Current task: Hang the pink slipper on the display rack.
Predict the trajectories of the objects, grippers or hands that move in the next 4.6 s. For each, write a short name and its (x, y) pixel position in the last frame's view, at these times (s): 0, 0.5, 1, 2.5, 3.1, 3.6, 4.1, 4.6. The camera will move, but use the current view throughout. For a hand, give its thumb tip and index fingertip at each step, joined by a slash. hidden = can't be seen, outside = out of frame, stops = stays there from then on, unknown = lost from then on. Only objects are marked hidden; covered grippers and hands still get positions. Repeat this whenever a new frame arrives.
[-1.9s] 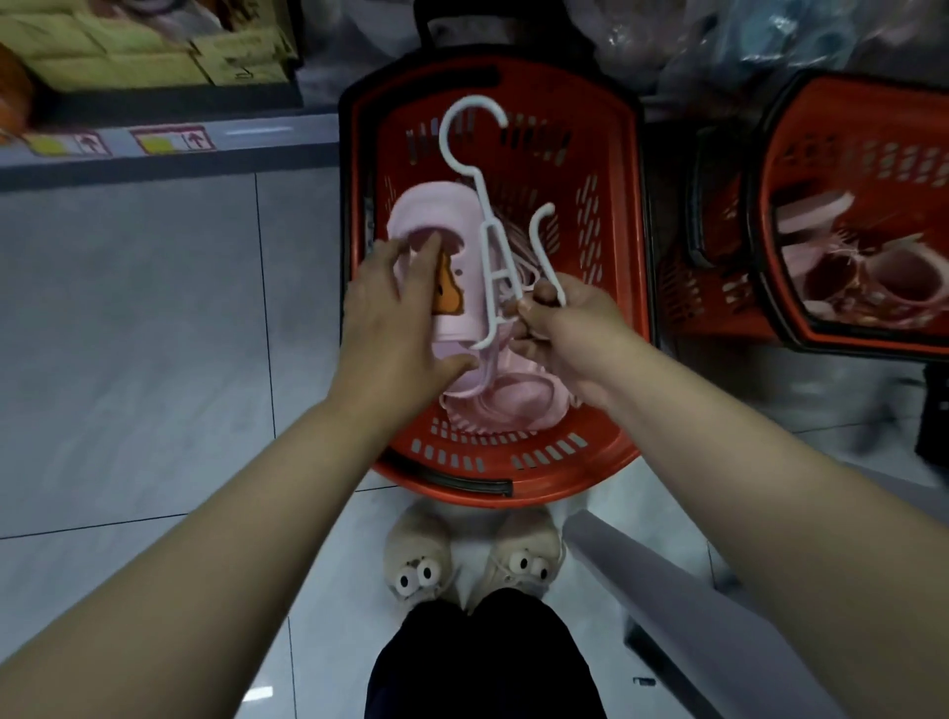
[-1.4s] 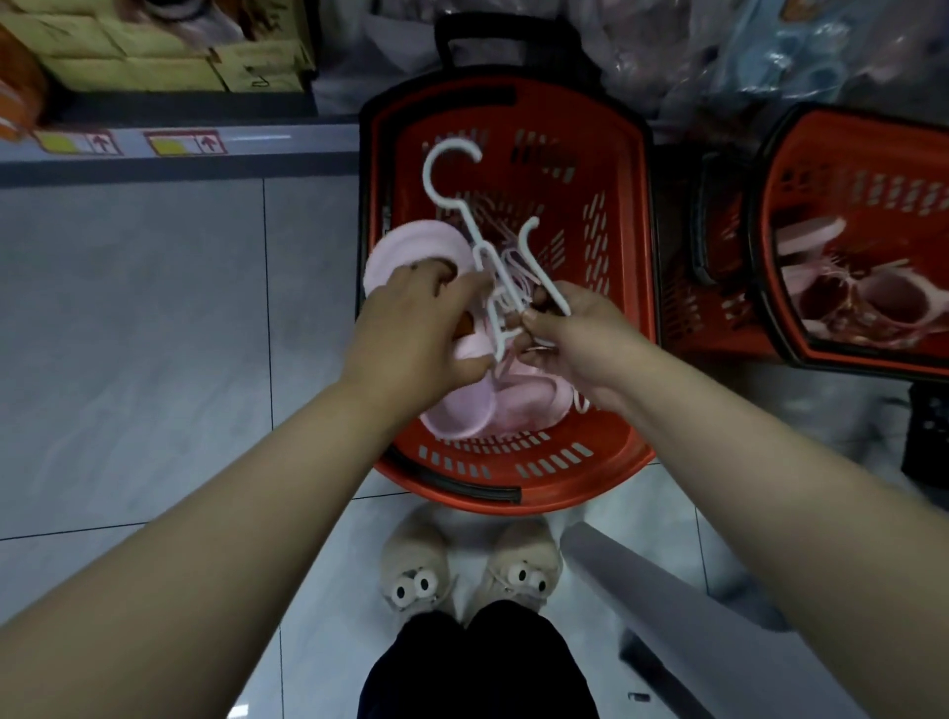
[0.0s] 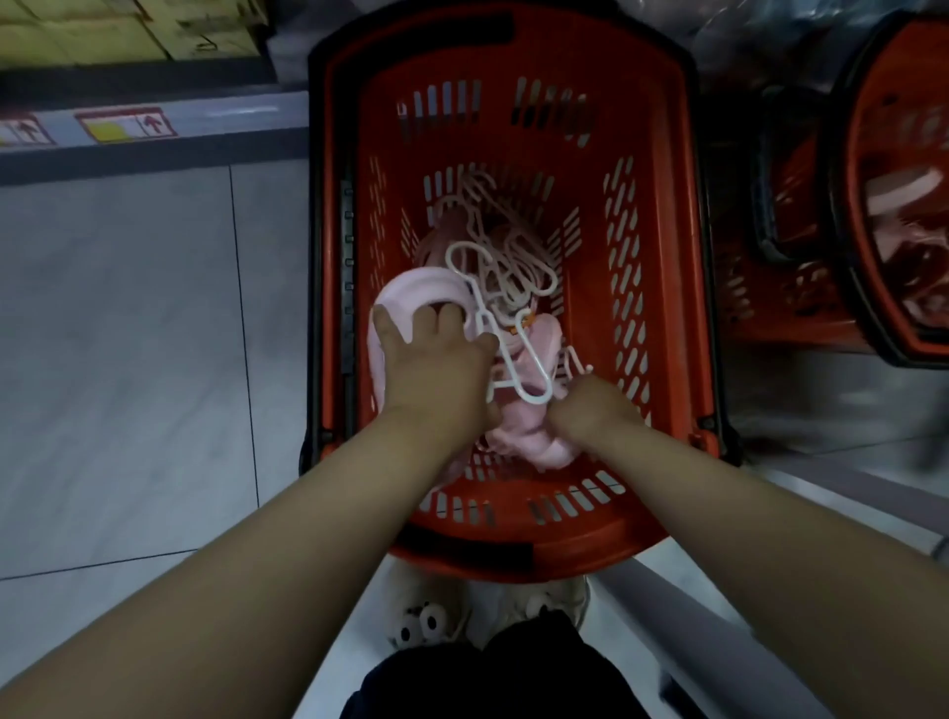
pink slipper with bear charm: (424, 368) (408, 388) (357, 354) hidden hidden hidden hidden hidden
pink slipper with rabbit and cat charms: (531, 433) (612, 294) (653, 227) hidden hidden hidden hidden hidden
white plastic slipper hanger: (498, 329) (498, 323) (428, 239) hidden hidden hidden hidden hidden
left hand: (504, 396)/(492, 328) (497, 439)/(478, 358) (480, 343)/(420, 238) unknown
right hand: (551, 398)/(562, 399) (647, 338)/(661, 323) (669, 341)/(659, 299) unknown

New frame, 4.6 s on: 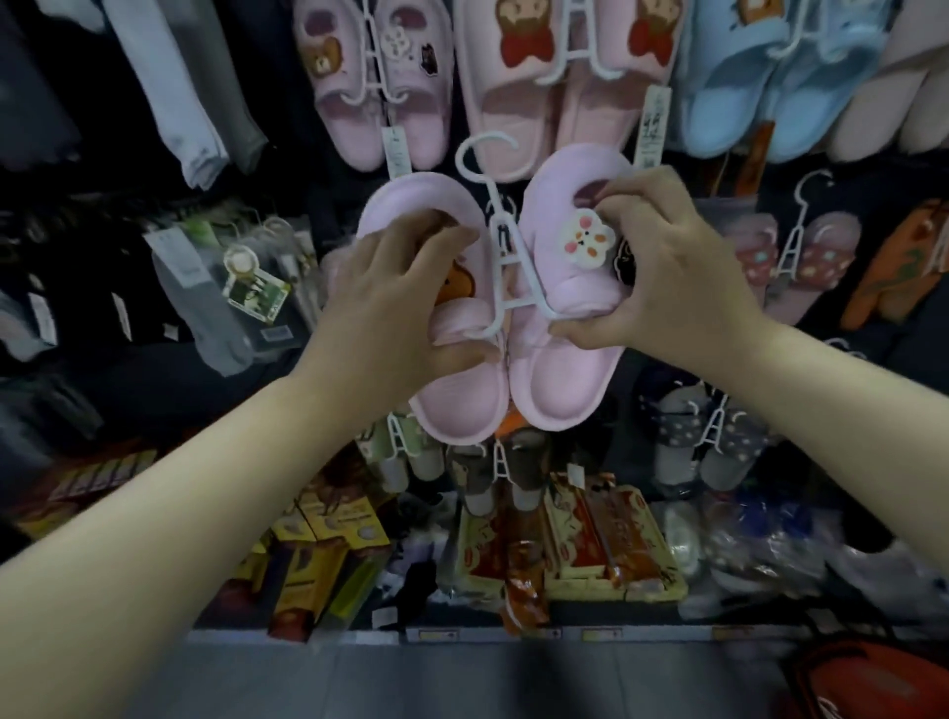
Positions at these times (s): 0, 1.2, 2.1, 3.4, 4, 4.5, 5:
pink slipper with bear charm: (439, 308) (283, 85) (307, 81) (335, 86) (322, 77) (328, 87) (328, 87)
pink slipper with rabbit and cat charms: (571, 288) (381, 65) (410, 67) (425, 76) stops
white plastic slipper hanger: (506, 243) (321, 34) (350, 33) (374, 36) (362, 34) (366, 52) (366, 52)
left hand: (493, 348)/(464, 235) (304, 108)/(283, 42) (325, 111)/(306, 65) (336, 104)/(337, 43) (331, 108)/(334, 58) (305, 103)/(322, 83) (333, 257)/(357, 231)
right hand: (550, 322)/(594, 224) (334, 90)/outside (371, 104)/(392, 13) (397, 112)/(388, 14) (380, 101)/(377, 3) (369, 114)/(371, 74) (407, 244)/(412, 204)

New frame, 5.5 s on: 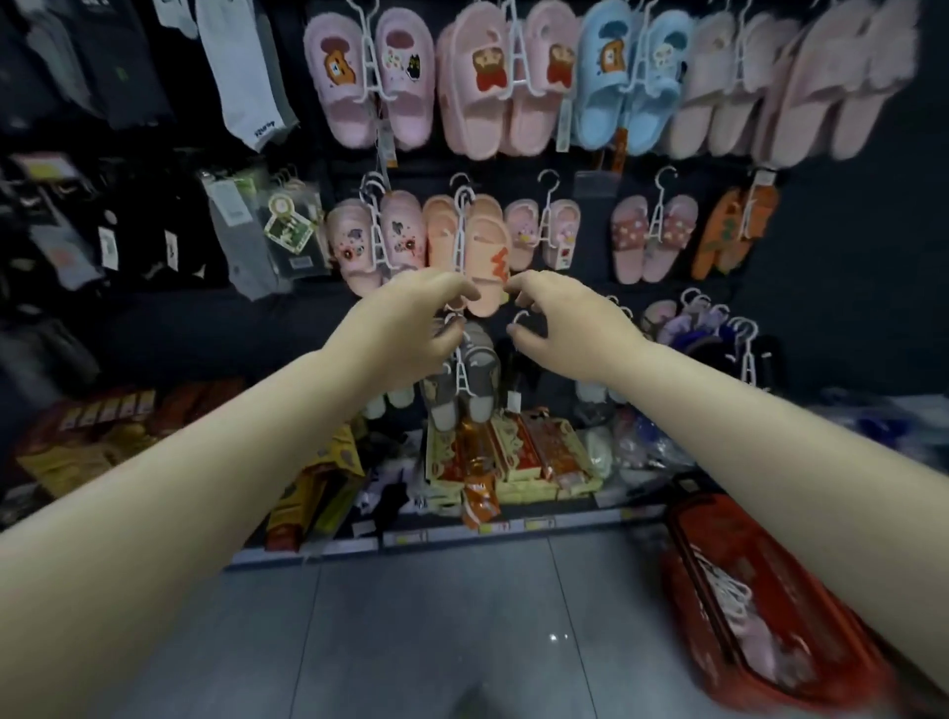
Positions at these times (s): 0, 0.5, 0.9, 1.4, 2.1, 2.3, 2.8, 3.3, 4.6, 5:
white plastic slipper hanger: hidden hidden hidden hidden hidden hidden (730, 580) (734, 584) (754, 611) (747, 605)
left hand: (461, 317)/(477, 288) (769, 468)/(783, 414) (931, 489)/(920, 449) (840, 464)/(830, 443) (742, 544)/(739, 538) (734, 571)/(729, 566) (723, 588)/(715, 583) (728, 599)/(724, 596) (747, 623)/(747, 623) (736, 609)/(739, 620)
right hand: (506, 322)/(502, 282) (791, 458)/(772, 400) outside/(931, 451) (854, 477)/(839, 454) (771, 562)/(761, 556) (757, 586)/(750, 581) (745, 611)/(742, 616) (741, 613)/(743, 617) unknown

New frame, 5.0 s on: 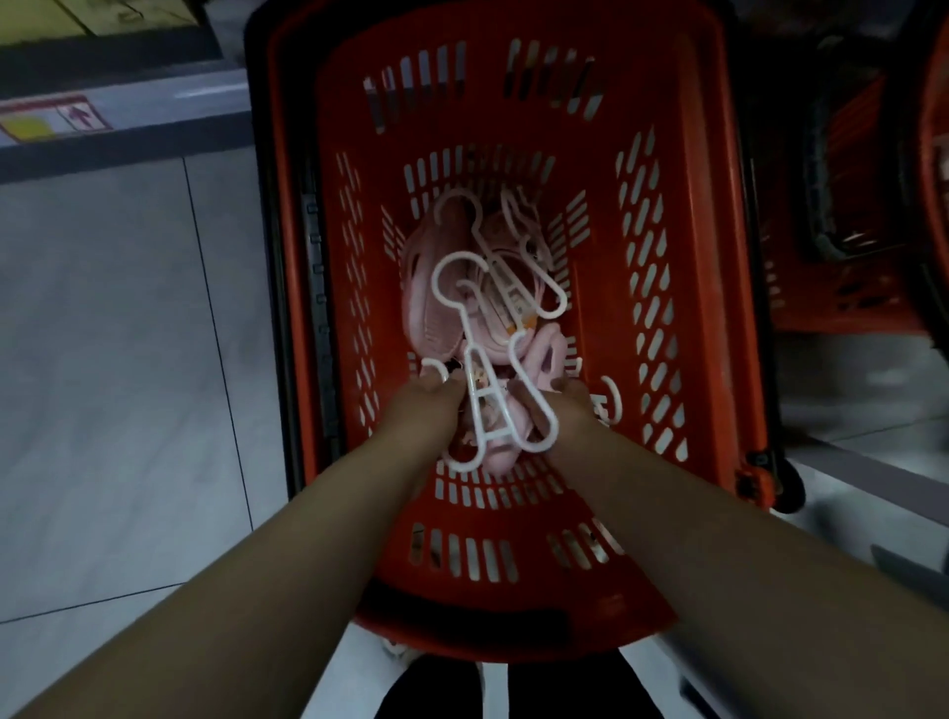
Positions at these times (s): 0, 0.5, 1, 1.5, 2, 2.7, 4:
pink slipper with bear charm: (528, 397) (540, 357) (571, 442) (417, 393) (452, 439) (457, 394) (408, 374)
white plastic slipper hanger: (477, 371) (477, 338) (499, 385) (618, 387) (569, 354) (549, 318) (472, 332)
left hand: (464, 366)/(475, 380) (471, 360)/(495, 359) (481, 316)/(574, 375) (400, 350)/(432, 332) (458, 433)/(410, 349) (549, 472)/(496, 324) (466, 446)/(472, 343)
right hand: (516, 385)/(535, 382) (502, 350)/(499, 357) (570, 412)/(525, 415) (671, 414)/(627, 436) (615, 386)/(585, 402) (593, 340)/(560, 342) (505, 404)/(509, 409)

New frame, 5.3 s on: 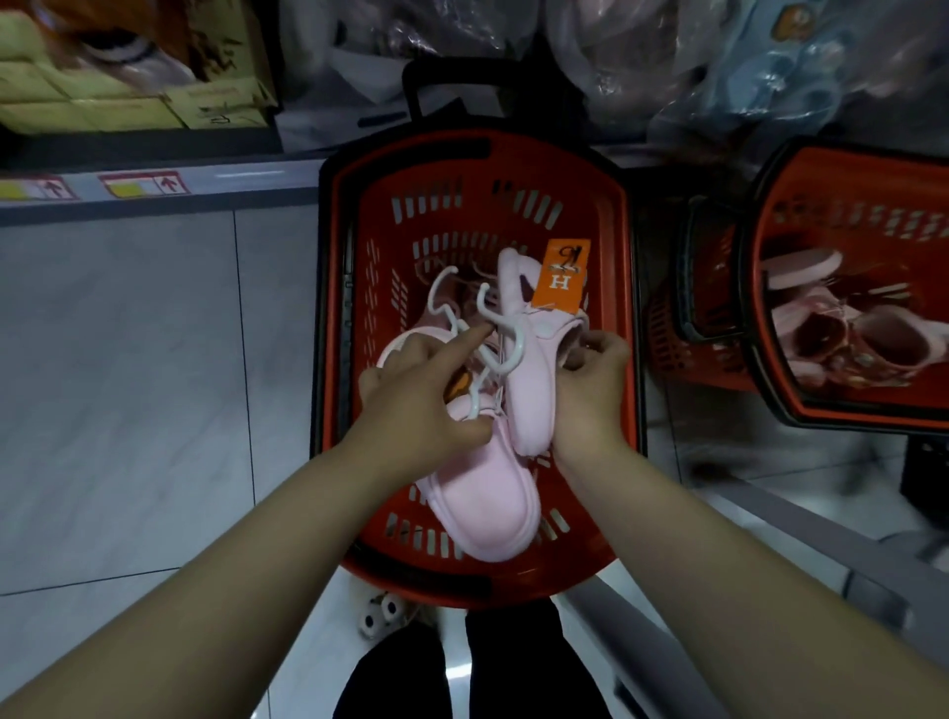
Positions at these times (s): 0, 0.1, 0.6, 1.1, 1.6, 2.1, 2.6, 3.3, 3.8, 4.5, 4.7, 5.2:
pink slipper with bear charm: (460, 442) (459, 438) (425, 445) (389, 435) (381, 393) (356, 407) (336, 431) (333, 410) (351, 456) hidden hidden hidden
pink slipper with rabbit and cat charms: (534, 353) (543, 357) (535, 376) (547, 320) (573, 342) (516, 335) (487, 346) (470, 362) (519, 445) hidden hidden hidden
white plastic slipper hanger: (477, 341) (481, 339) (443, 353) (444, 340) (466, 331) (430, 328) (399, 346) (422, 342) (460, 389) hidden hidden hidden
left hand: (491, 416)/(490, 312) (495, 418)/(496, 310) (476, 429)/(467, 325) (464, 419)/(478, 312) (431, 450)/(476, 357) (430, 426)/(448, 338) (411, 434)/(395, 285) (402, 447)/(411, 318) (428, 507)/(457, 343) unknown
right hand: (541, 342)/(572, 338) (539, 355)/(576, 349) (571, 383)/(550, 353) (578, 350)/(618, 271) (614, 347)/(647, 305) (555, 346)/(564, 285) (527, 383)/(534, 304) (439, 488)/(481, 277) (480, 574)/(518, 293) unknown

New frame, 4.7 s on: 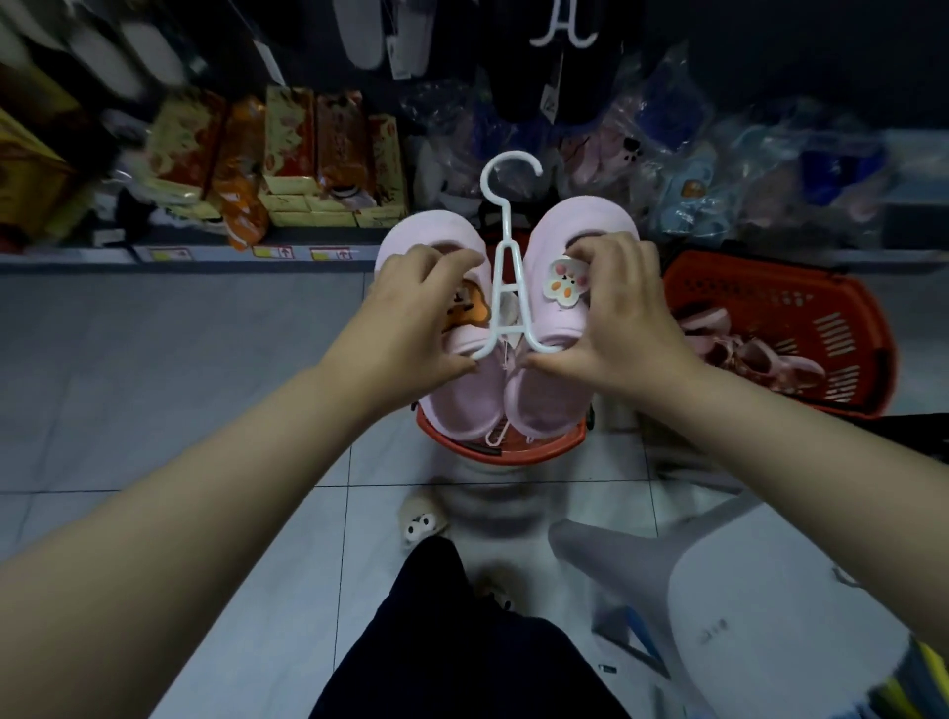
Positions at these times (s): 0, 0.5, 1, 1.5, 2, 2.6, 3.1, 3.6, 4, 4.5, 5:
pink slipper with bear charm: (445, 323) (313, 213) outside hidden hidden hidden hidden hidden hidden hidden hidden
pink slipper with rabbit and cat charms: (565, 316) (538, 221) outside hidden hidden hidden hidden hidden hidden hidden hidden
white plastic slipper hanger: (509, 267) (426, 115) outside hidden hidden hidden hidden hidden hidden hidden hidden
left hand: (476, 363)/(476, 255) (370, 321)/(355, 119) outside unknown
right hand: (516, 346)/(574, 260) (463, 304)/(539, 113) outside unknown

